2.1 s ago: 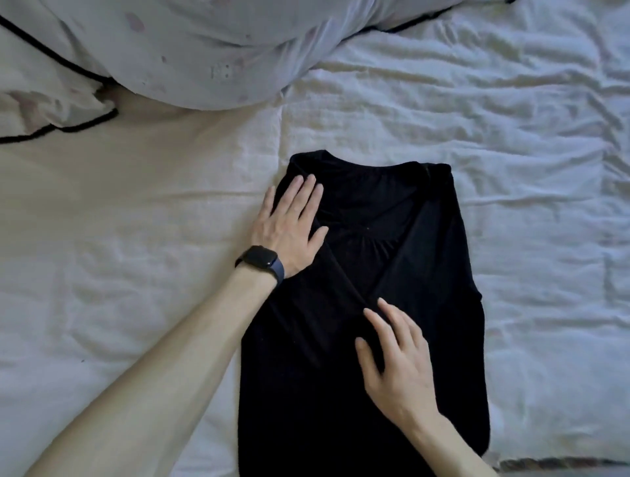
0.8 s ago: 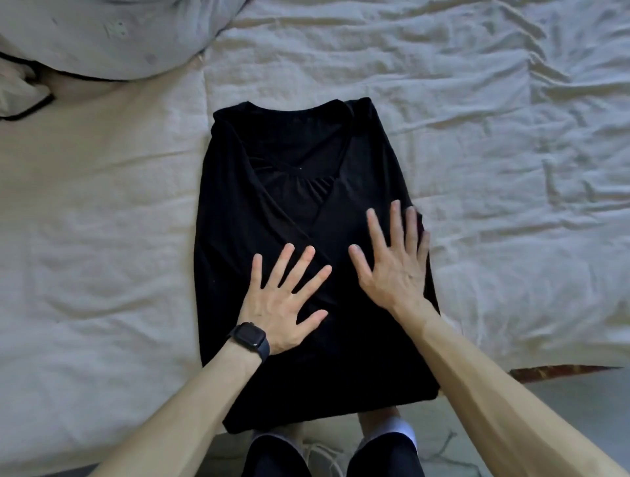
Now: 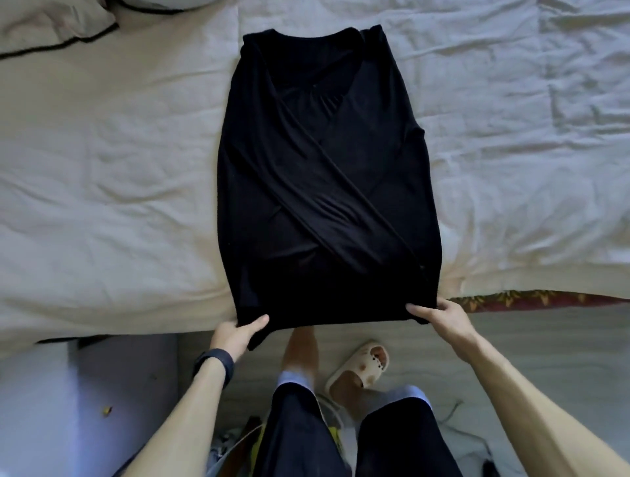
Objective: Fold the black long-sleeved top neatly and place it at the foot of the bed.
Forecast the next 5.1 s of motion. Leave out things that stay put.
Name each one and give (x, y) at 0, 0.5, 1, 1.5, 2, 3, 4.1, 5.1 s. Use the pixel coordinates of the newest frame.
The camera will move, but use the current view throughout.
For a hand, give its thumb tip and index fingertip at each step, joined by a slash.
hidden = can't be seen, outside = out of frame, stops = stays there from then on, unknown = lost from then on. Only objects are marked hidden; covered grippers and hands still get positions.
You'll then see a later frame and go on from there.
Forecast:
black long-sleeved top: (327, 187) (329, 209) (324, 177) (324, 126) (323, 123) (316, 96) stops
left hand: (269, 316)/(260, 325) (236, 346)/(238, 343) (205, 270)/(211, 272) (226, 67)/(230, 67) (246, 53)/(233, 59) (275, 70)/(252, 46) (309, 77)/(298, 47) (408, 170)/(414, 136)
right hand: (407, 306)/(410, 302) (434, 327)/(428, 328) (456, 250)/(452, 256) (410, 64)/(408, 63) (393, 40)/(415, 44) (371, 51)/(383, 43) (332, 63)/(339, 36) (435, 95)/(429, 81)

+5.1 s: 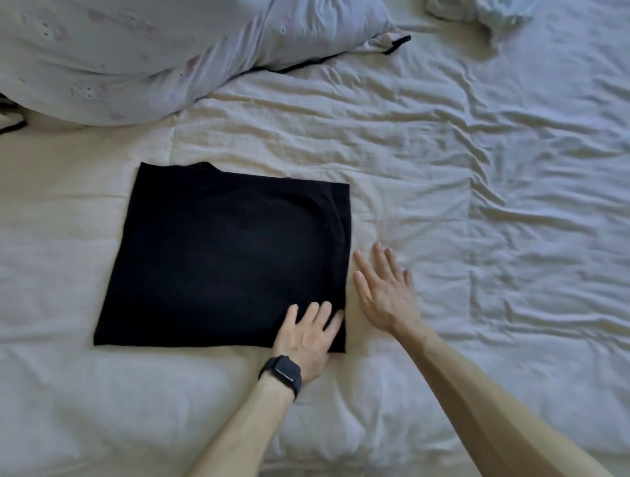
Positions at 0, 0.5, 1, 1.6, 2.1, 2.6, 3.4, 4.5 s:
black long-sleeved top: (231, 261) (234, 263) (219, 252) (179, 262) (165, 261) (169, 252) (168, 432) (183, 390)
left hand: (324, 342)/(336, 304) (322, 308)/(324, 295) (268, 300)/(274, 288) (90, 328)/(95, 330) (96, 329)/(102, 334) (114, 320)/(109, 329) outside (193, 393)/(201, 349)
right hand: (360, 273)/(359, 249) (357, 231)/(355, 251) (321, 230)/(321, 220) (140, 200)/(153, 187) (106, 180)/(149, 187) (185, 328)/(200, 341) outside (209, 369)/(223, 334)

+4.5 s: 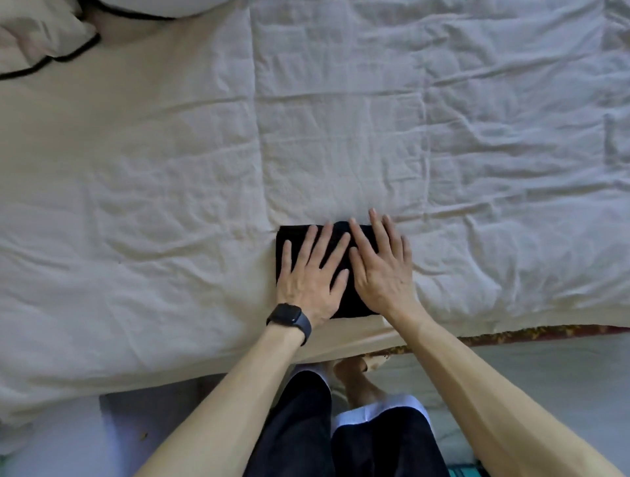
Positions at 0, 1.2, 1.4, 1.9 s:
black long-sleeved top: (335, 270) (571, 289) hidden hidden
left hand: (344, 272)/(341, 234) (518, 209)/(497, 220) unknown
right hand: (353, 249)/(356, 219) outside unknown

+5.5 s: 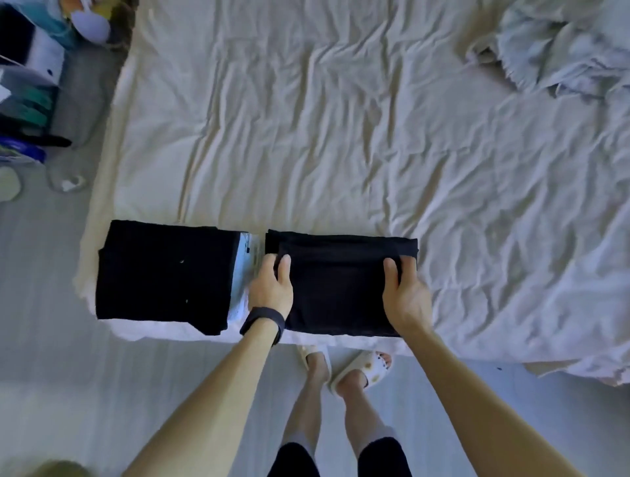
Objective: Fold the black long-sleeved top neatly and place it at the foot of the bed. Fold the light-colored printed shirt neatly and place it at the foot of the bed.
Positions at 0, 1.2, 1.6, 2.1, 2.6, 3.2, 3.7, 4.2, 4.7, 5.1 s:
black long-sleeved top: (340, 287) (350, 277) stops
left hand: (284, 255)/(284, 263) (332, 289)/(332, 253) (261, 294)/(261, 279) unknown
right hand: (391, 259)/(393, 260) (356, 281)/(368, 250) (366, 322)/(365, 304) unknown

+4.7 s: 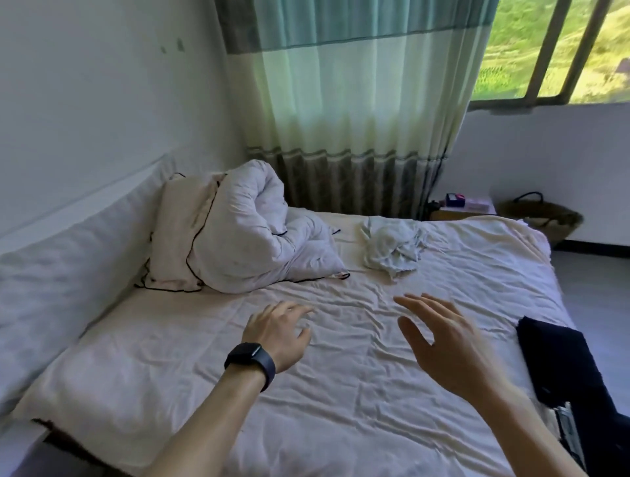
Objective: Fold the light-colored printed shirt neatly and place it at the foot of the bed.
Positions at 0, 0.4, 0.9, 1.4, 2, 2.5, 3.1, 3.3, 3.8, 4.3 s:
light-colored printed shirt: (392, 244) (392, 244) (392, 244) (392, 244) (392, 244) (376, 265) (296, 290) (279, 289) (240, 287) (245, 317)
left hand: (309, 323)/(313, 303) (296, 288)/(302, 277) (304, 313)/(311, 309) (331, 337)/(336, 329) (393, 279)/(401, 271) (355, 293)/(353, 291) (290, 240)/(286, 233) (241, 214)/(250, 206) (166, 209)/(165, 208) (158, 219)/(169, 222)
right hand: (403, 316)/(395, 301) (358, 295)/(359, 285) (335, 327)/(341, 322) (363, 320)/(371, 313) (370, 322)/(380, 312) (371, 316)/(380, 311) (299, 268)/(302, 272) (301, 234)/(303, 233) (228, 196)/(227, 201) (214, 230)/(212, 246)

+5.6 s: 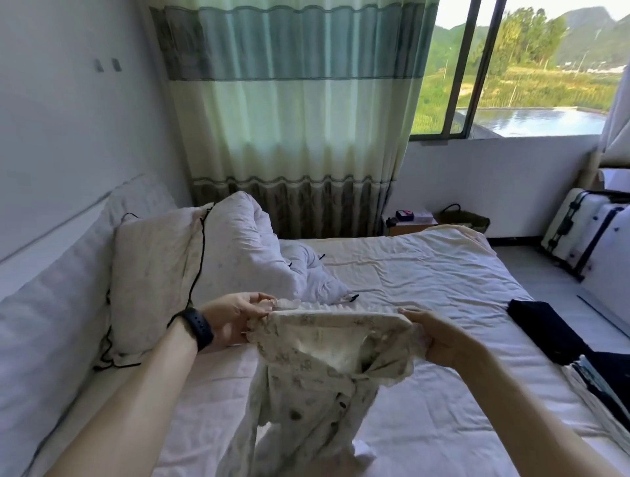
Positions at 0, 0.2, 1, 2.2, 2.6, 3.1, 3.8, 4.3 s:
light-colored printed shirt: (320, 384) (329, 391) (337, 401) (327, 417) (315, 401) (345, 462) outside (358, 476)
left hand: (279, 315)/(282, 309) (271, 327)/(273, 317) (287, 330)/(288, 341) (253, 344)/(248, 331) (241, 308)/(246, 318) (246, 380)/(222, 370) (208, 469)/(205, 454) (247, 352)/(231, 362)
right hand: (393, 312)/(393, 317) (398, 318)/(387, 311) (400, 320)/(395, 349) (398, 354)/(427, 363) (396, 354)/(418, 367) (457, 366)/(470, 381) outside (437, 362)/(452, 377)

